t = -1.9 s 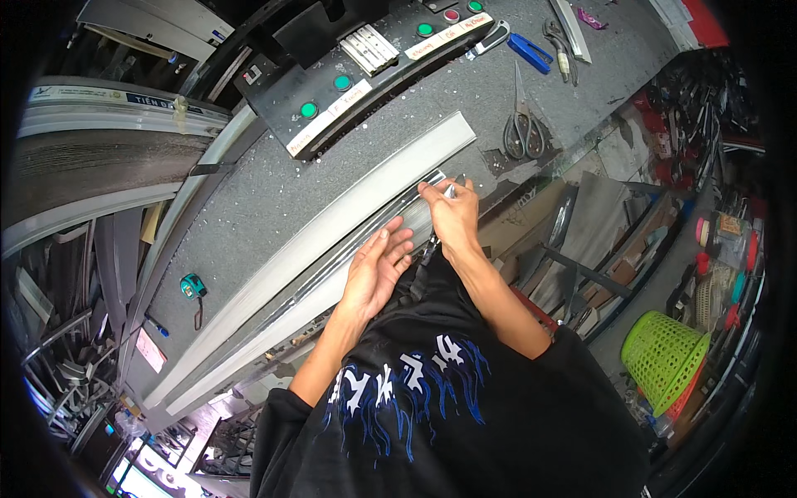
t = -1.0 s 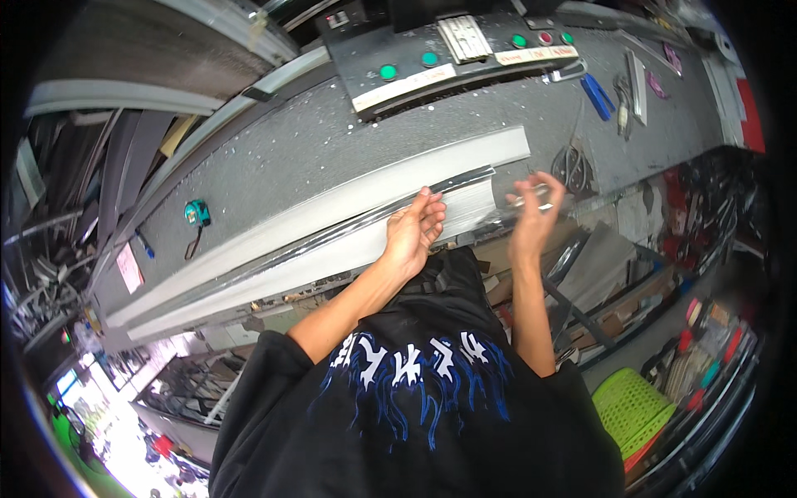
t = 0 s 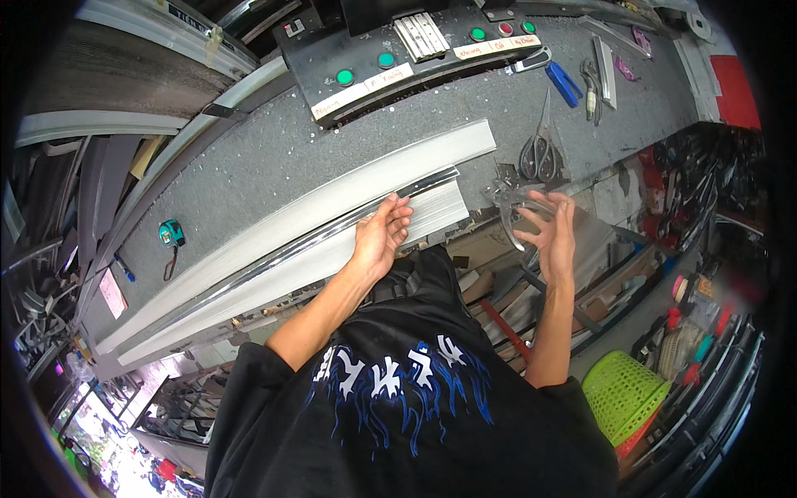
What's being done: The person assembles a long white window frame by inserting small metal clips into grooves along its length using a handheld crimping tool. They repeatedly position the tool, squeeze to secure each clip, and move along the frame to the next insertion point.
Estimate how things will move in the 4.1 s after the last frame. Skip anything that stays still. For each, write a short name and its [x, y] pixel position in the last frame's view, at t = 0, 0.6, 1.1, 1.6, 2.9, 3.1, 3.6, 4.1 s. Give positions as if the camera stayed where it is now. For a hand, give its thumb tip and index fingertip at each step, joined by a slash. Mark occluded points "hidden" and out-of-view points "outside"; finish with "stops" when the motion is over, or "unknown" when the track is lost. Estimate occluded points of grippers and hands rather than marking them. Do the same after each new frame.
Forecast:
metal crimping pliers: [521, 214] [479, 219] [480, 227] [438, 237] [441, 241] [511, 225] [677, 263] [461, 245]
long white profile with shiny edge: [293, 261] [292, 259] [296, 257] [297, 258] [300, 252] [301, 251] [316, 245] [297, 252]
right hand: [564, 201]/[548, 193] [482, 231]/[491, 244] [484, 238]/[498, 237] [439, 259]/[454, 264] [440, 255]/[450, 265] [505, 249]/[529, 252] [657, 258]/[687, 258] [451, 279]/[456, 254]

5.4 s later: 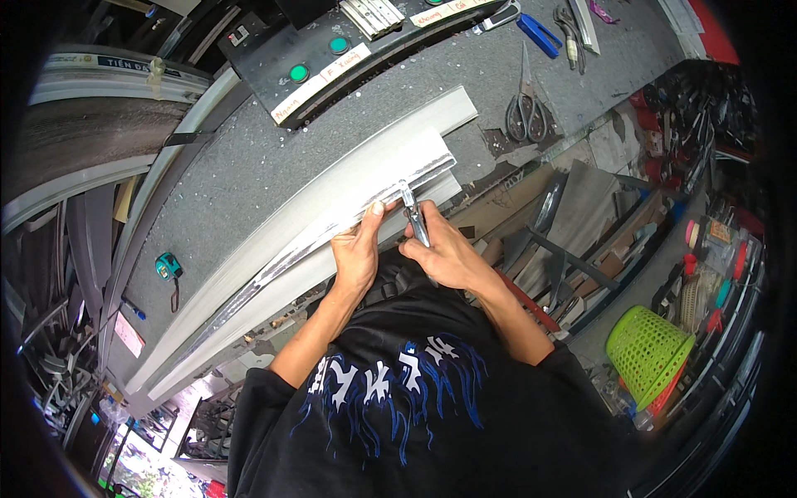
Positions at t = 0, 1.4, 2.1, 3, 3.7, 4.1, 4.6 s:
metal crimping pliers: [415, 215] [436, 225] [444, 173] [443, 167] [433, 207] [394, 206] [406, 203]
long white profile with shiny edge: [290, 264] [244, 313] [224, 350] [221, 354] [247, 299] [295, 241] [274, 265]
left hand: [374, 209]/[378, 198] [409, 192]/[416, 190] [407, 172]/[415, 175] [405, 175]/[412, 178] [406, 186]/[412, 179] [367, 185]/[372, 186] [375, 187]/[379, 186]
right hand: [408, 244]/[418, 224] [422, 221]/[423, 213] [430, 188]/[424, 180] [434, 188]/[432, 180] [418, 224]/[415, 212] [388, 232]/[389, 214] [395, 230]/[402, 213]

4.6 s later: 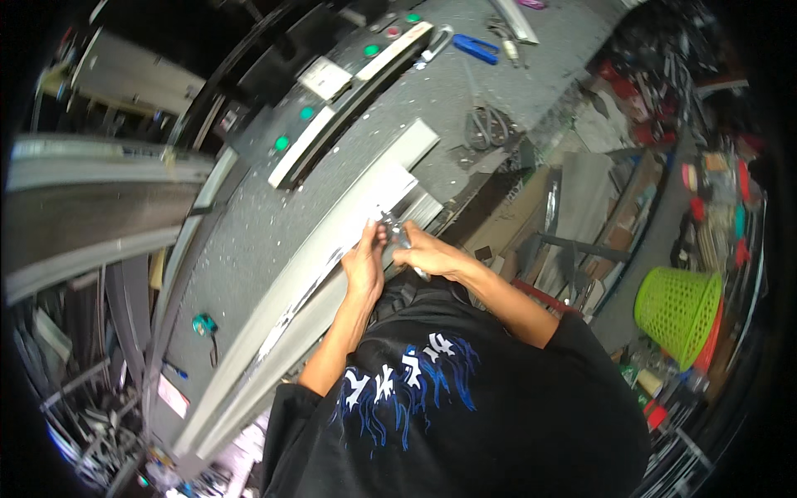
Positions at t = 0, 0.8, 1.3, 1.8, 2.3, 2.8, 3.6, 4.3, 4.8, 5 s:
metal crimping pliers: [398, 233] [432, 198] [345, 187] [244, 166] [205, 158] [195, 143] [215, 141] [244, 145] [415, 114] [483, 125]
long white profile with shiny edge: [299, 311] [259, 399] stops
left hand: [368, 225]/[373, 224] [395, 187]/[390, 181] [309, 211]/[296, 194] [228, 196]/[234, 183] [192, 197]/[197, 182] [195, 176]/[202, 161] [211, 169]/[218, 160] [232, 179]/[231, 181] [369, 116]/[370, 98] [432, 119]/[432, 106]
right hand: [392, 258]/[399, 243] [437, 220]/[422, 198] [365, 204]/[353, 189] [285, 173]/[236, 148] [246, 152]/[190, 140] [240, 125]/[178, 122] [255, 126]/[194, 123] [288, 158]/[241, 124] [420, 161]/[425, 100] [484, 164]/[511, 114]

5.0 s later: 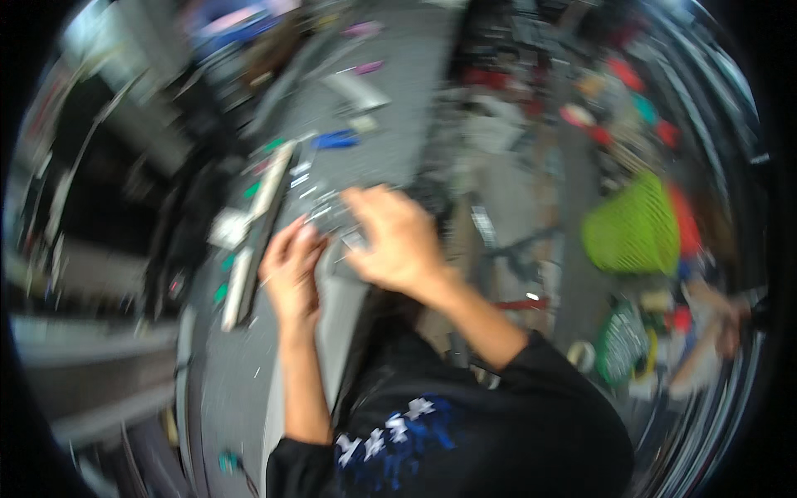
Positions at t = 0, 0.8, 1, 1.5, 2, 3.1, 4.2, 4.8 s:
metal crimping pliers: [339, 218] [412, 210] [413, 205] [433, 221] [440, 241] [430, 276] [423, 293] [405, 306]
long white profile with shiny edge: [326, 361] [326, 361] [326, 361] [326, 361] [326, 361] [326, 361] [325, 386] [334, 386]
left hand: [303, 233]/[303, 221] [379, 235]/[380, 220] [377, 236]/[383, 220] [377, 245]/[381, 233] [391, 243]/[398, 241] [403, 290]/[403, 295] [358, 324]/[358, 309] [331, 315]/[333, 316]
right hand: [357, 245]/[354, 197] [430, 230]/[434, 175] [428, 229]/[432, 175] [436, 241]/[449, 204] [430, 268]/[447, 248] [418, 285]/[434, 271] [419, 277]/[415, 280] [394, 320]/[393, 302]

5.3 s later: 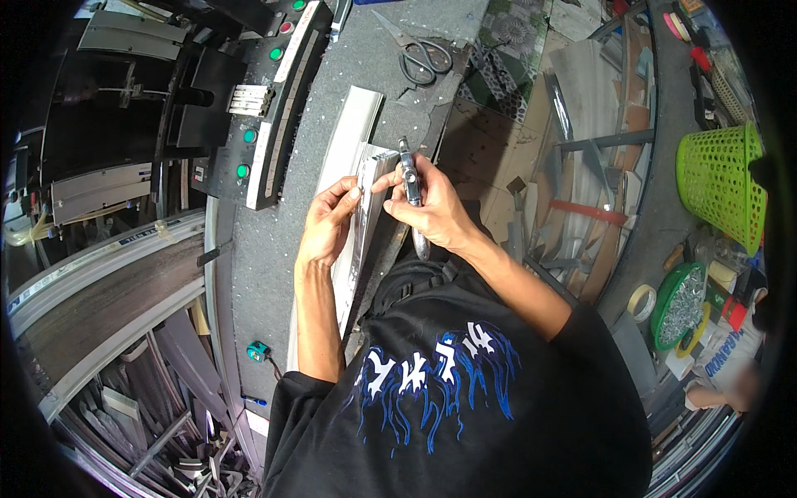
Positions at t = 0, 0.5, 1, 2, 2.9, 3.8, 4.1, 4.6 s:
metal crimping pliers: [411, 187] [402, 180] [427, 183] [427, 137] [426, 138] [420, 136] [415, 139] [439, 187]
long white profile with shiny edge: [347, 284] [349, 282] [315, 317] [323, 380] [321, 379] [321, 374] [320, 366] [322, 320]
left hand: [358, 192]/[363, 184] [367, 193]/[370, 189] [394, 222]/[409, 209] [372, 186]/[390, 185] [372, 178]/[388, 170] [373, 172]/[390, 158] [381, 139]/[401, 123] [393, 187]/[407, 183]
right hand: [390, 204]/[395, 185] [384, 193]/[403, 171] [405, 170]/[410, 154] [420, 136]/[414, 115] [421, 150]/[403, 122] [422, 143]/[403, 121] [420, 146]/[404, 126] [426, 157]/[425, 160]

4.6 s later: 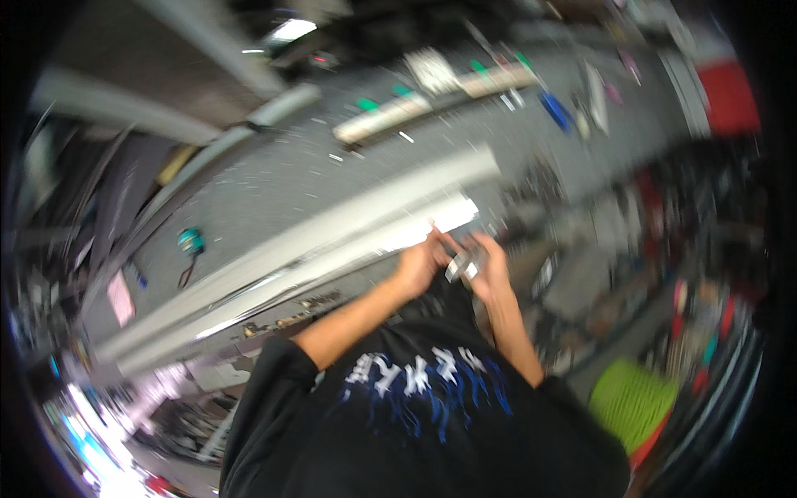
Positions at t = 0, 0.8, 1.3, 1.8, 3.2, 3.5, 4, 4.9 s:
metal crimping pliers: [464, 261] [454, 263] [449, 270] [445, 273] [437, 272] [438, 274] [454, 276] [440, 275]
long white profile with shiny edge: [296, 276] [319, 265] [322, 266] [323, 269] [324, 265] [325, 268] stops
left hand: [434, 230]/[444, 236] [426, 223]/[443, 228] [423, 232]/[433, 256] [426, 238]/[427, 263] [421, 243]/[418, 265] [423, 243]/[420, 266] [424, 248]/[422, 269] [430, 249]/[428, 271]
right hand: [478, 236]/[472, 235] [443, 278]/[451, 257] [441, 282]/[443, 262] [435, 284]/[444, 265] [429, 280]/[437, 257] [428, 281]/[434, 255] [445, 285]/[438, 265] [430, 287]/[433, 259]

